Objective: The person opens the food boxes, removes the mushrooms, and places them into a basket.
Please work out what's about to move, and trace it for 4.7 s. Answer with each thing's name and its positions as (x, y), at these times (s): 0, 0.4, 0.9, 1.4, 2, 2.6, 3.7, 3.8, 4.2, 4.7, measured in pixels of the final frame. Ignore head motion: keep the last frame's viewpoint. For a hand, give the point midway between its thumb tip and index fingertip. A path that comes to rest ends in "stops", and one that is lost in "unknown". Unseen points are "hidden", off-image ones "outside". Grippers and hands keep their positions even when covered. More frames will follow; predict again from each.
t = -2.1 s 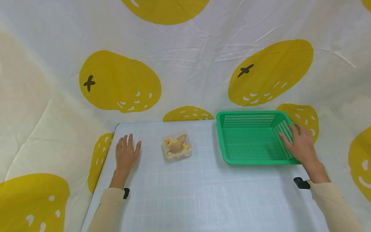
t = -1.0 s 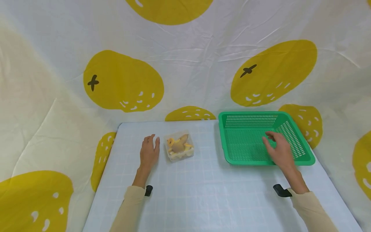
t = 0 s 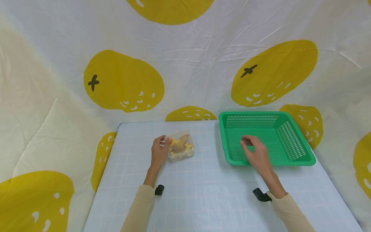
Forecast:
clear plastic hinged food box: (180, 146) (180, 146) (181, 148) (182, 149) (185, 152) stops
large brown mushroom: (179, 147) (179, 147) (180, 148) (181, 151) (184, 154) stops
small yellow mushroom: (173, 142) (173, 142) (173, 143) (175, 145) (177, 148) stops
small yellow mushroom: (189, 146) (189, 146) (190, 147) (191, 149) (194, 152) stops
left hand: (166, 138) (166, 138) (166, 140) (168, 142) (171, 146) (175, 157) stops
right hand: (242, 142) (231, 143) (217, 147) (201, 155) (192, 164) (188, 164) (186, 162) (185, 162) (186, 162) (186, 157)

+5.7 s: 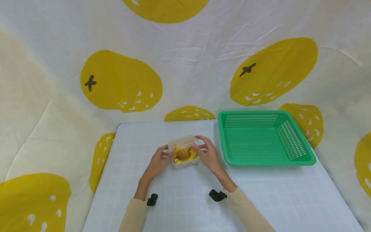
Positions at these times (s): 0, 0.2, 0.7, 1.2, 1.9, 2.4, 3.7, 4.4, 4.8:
large brown mushroom: (183, 155) (183, 155) (183, 155) (183, 155) (183, 155) (183, 155) (183, 156) (182, 150) (189, 144)
right hand: (193, 141) (193, 140) (191, 136) (189, 129) (190, 127) (192, 131) (185, 155) (184, 152) (192, 146)

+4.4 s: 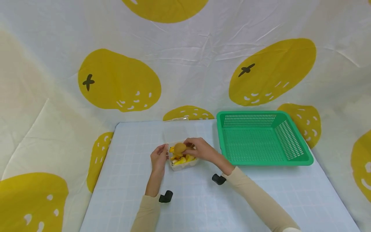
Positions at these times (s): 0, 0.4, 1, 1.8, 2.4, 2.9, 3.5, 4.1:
large brown mushroom: (180, 150) (187, 144) (207, 138) (227, 130) (229, 132) (227, 139) (227, 145) (229, 145)
right hand: (182, 152) (191, 145) (205, 137) (230, 126) (232, 130) (230, 137) (230, 138) (222, 129)

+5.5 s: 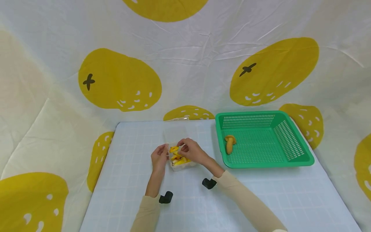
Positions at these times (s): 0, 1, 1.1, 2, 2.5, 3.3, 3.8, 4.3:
small yellow mushroom: (175, 150) (182, 145) (184, 144) (213, 132) (230, 132) (243, 142) (241, 145) (241, 145)
right hand: (177, 150) (181, 146) (183, 145) (212, 131) (231, 130) (244, 140) (243, 142) (235, 136)

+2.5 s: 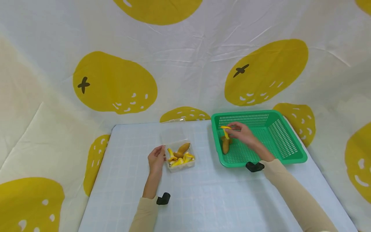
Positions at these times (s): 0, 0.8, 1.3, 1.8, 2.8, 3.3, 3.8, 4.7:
small yellow mushroom: (225, 131) (238, 141) (236, 144) stops
small yellow mushroom: (188, 156) (188, 156) (188, 156) (188, 156) (188, 156) (188, 156) (186, 157) (195, 142)
right hand: (227, 129) (240, 139) (238, 141) (230, 135) (198, 141) (184, 153) (183, 161) (195, 144)

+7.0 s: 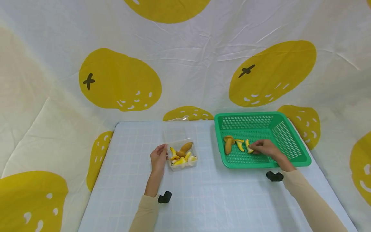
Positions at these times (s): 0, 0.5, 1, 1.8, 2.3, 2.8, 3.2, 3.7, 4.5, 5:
small yellow mushroom: (174, 154) (174, 154) (174, 154) (174, 154) (174, 154) (173, 154) (174, 153) (179, 151) (200, 143) (218, 138)
right hand: (251, 149) (250, 140) (233, 135) (197, 140) (180, 150) (174, 156) (174, 156) (180, 152) (202, 144) (222, 140)

